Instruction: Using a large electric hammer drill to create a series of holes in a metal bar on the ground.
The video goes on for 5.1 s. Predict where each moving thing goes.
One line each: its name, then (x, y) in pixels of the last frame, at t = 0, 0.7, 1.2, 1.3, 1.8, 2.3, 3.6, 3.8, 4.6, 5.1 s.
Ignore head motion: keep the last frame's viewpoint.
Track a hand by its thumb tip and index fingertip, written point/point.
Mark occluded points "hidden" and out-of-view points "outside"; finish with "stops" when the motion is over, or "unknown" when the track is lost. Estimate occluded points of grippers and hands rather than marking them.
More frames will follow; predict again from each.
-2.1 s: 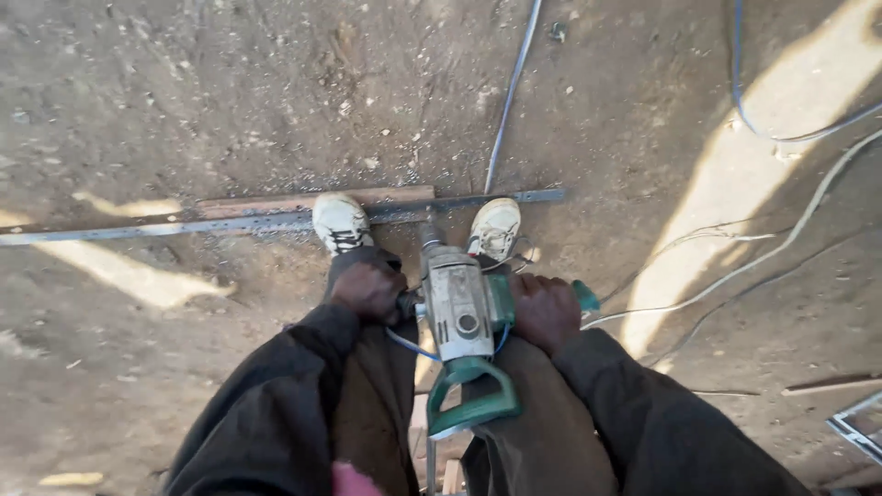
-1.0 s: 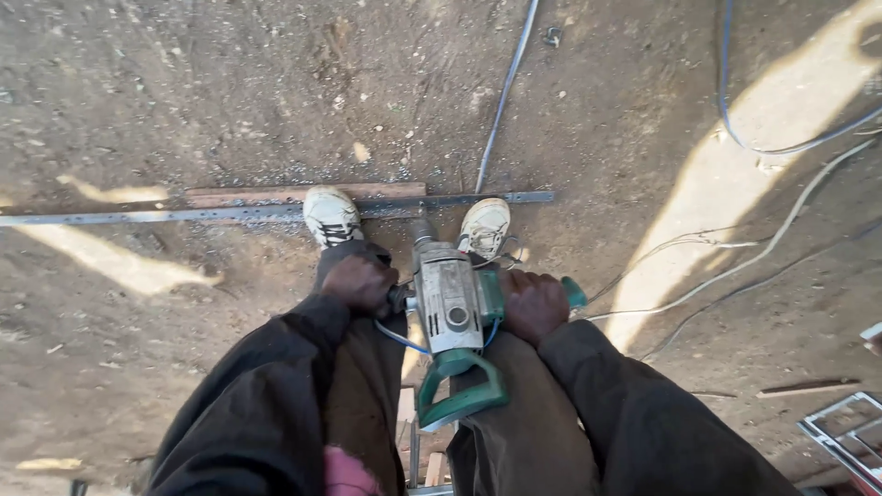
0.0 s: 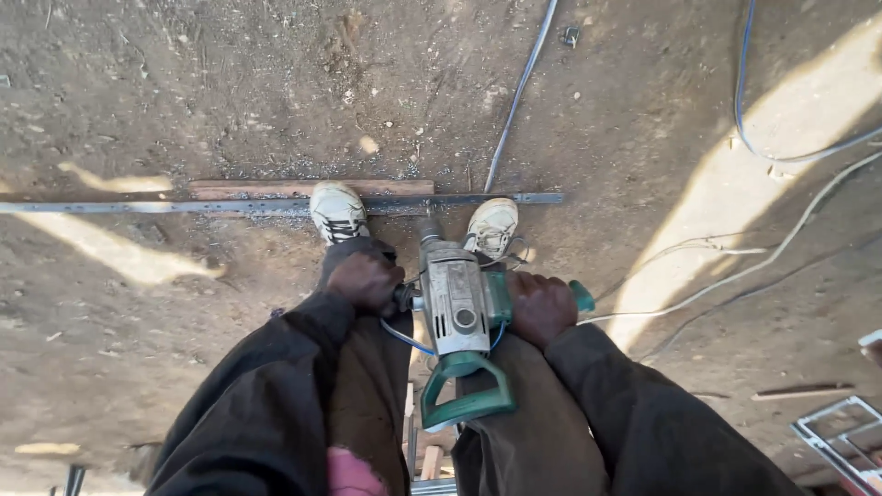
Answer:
large grey and green electric drill: (458, 302) (446, 303) (450, 299) (459, 298) (449, 301) (456, 299) (452, 310) (447, 314) (423, 310) (418, 308)
left hand: (387, 301)/(383, 283) (384, 301)/(383, 286) (386, 301)/(383, 285) (386, 297)/(382, 284) (386, 298)/(384, 283) (386, 300)/(382, 287) (384, 306)/(376, 297) (375, 311)/(371, 307) (353, 304)/(348, 304) (362, 307)/(351, 291)
right hand: (498, 301)/(506, 285) (497, 297)/(505, 290) (496, 297)/(507, 286) (496, 297)/(506, 284) (500, 296)/(507, 286) (500, 297)/(507, 286) (498, 310)/(504, 281) (494, 314)/(498, 284) (474, 307)/(470, 276) (468, 301)/(472, 274)

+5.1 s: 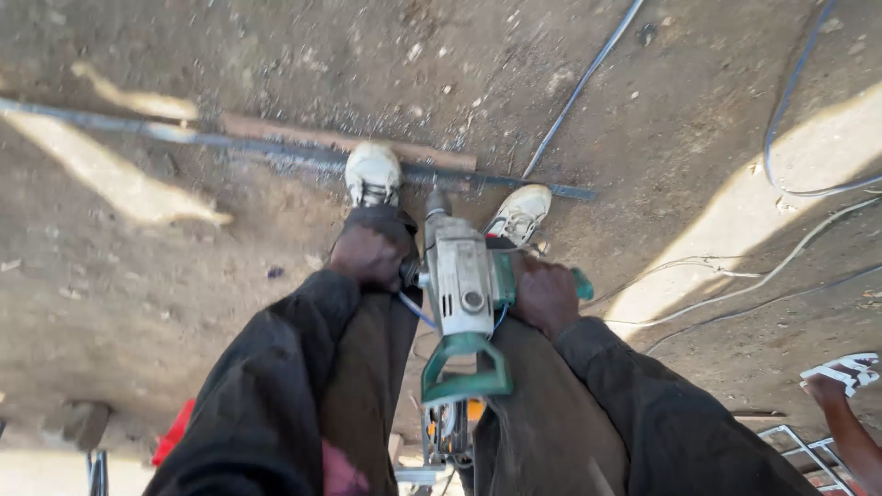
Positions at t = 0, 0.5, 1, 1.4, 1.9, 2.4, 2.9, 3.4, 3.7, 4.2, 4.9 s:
large grey and green electric drill: (462, 284) (473, 277) (463, 281) (473, 275) (468, 279) (472, 280) (470, 279) (472, 278) (467, 279) (472, 276) (477, 274)

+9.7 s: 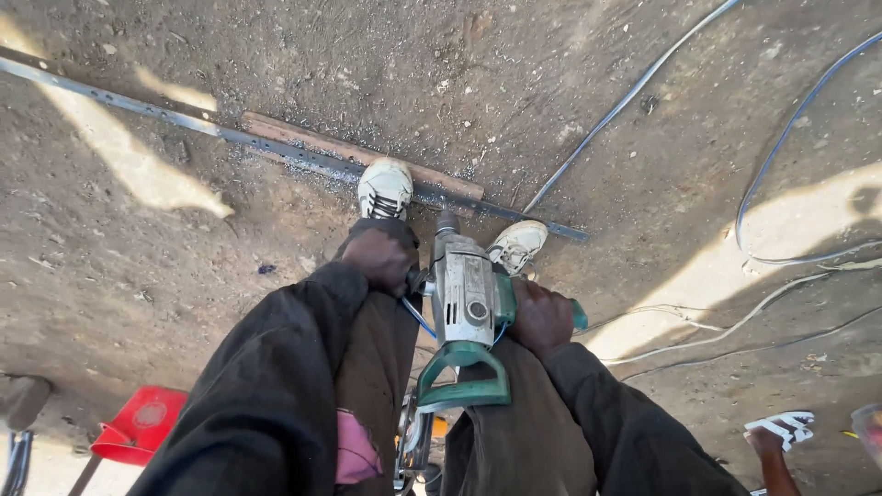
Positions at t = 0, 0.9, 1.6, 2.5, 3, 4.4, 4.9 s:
large grey and green electric drill: (466, 295) (454, 292) (446, 302) stops
left hand: (397, 289)/(393, 270) (393, 289)/(388, 279) (379, 286)/(378, 277) (386, 278)/(380, 274) stops
right hand: (498, 303)/(511, 293) (496, 308)/(507, 293) (479, 320)/(493, 290) (483, 314)/(496, 287) (490, 303)/(502, 294) stops

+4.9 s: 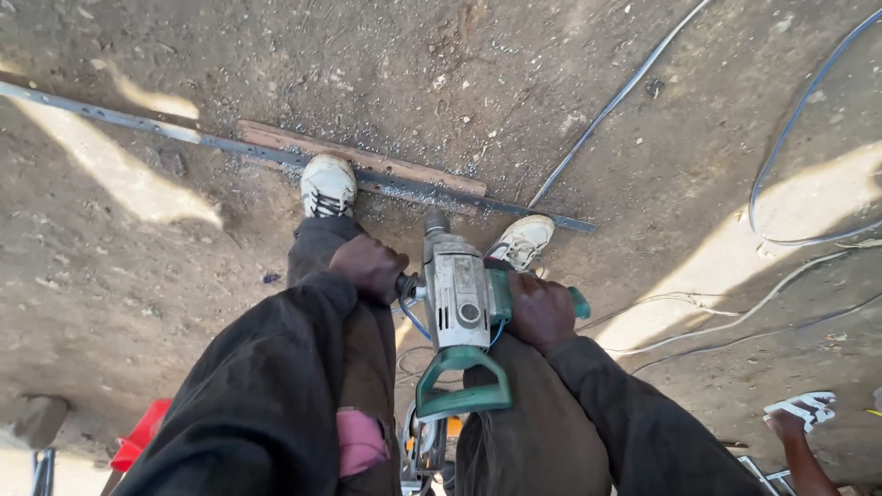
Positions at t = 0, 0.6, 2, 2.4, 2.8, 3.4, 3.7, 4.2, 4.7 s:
large grey and green electric drill: (459, 298) (454, 303) (461, 299) (456, 301) (460, 295) (459, 298) (446, 302) (419, 301) (413, 290)
left hand: (397, 283)/(393, 272) (394, 280)/(390, 274) (395, 283)/(391, 272) (398, 284)/(394, 272) (392, 284)/(390, 271) (383, 279)/(377, 278) (377, 283)/(376, 277) (350, 283)/(346, 274) (345, 274)/(345, 265)
right hand: (503, 292)/(517, 288) (501, 297)/(510, 283) (498, 292)/(512, 286) (499, 294)/(514, 288) (499, 298)/(511, 289) (493, 305)/(501, 288) (491, 315)/(497, 290) (465, 313)/(470, 277) (456, 313)/(465, 276)

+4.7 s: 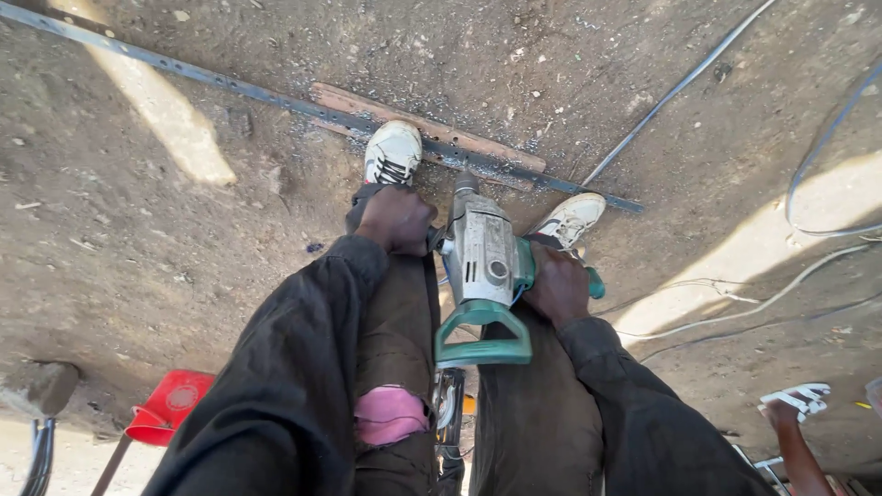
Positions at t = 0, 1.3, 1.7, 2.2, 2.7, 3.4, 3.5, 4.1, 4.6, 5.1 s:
right hand: (523, 281)/(534, 246) (530, 265)/(543, 250) stops

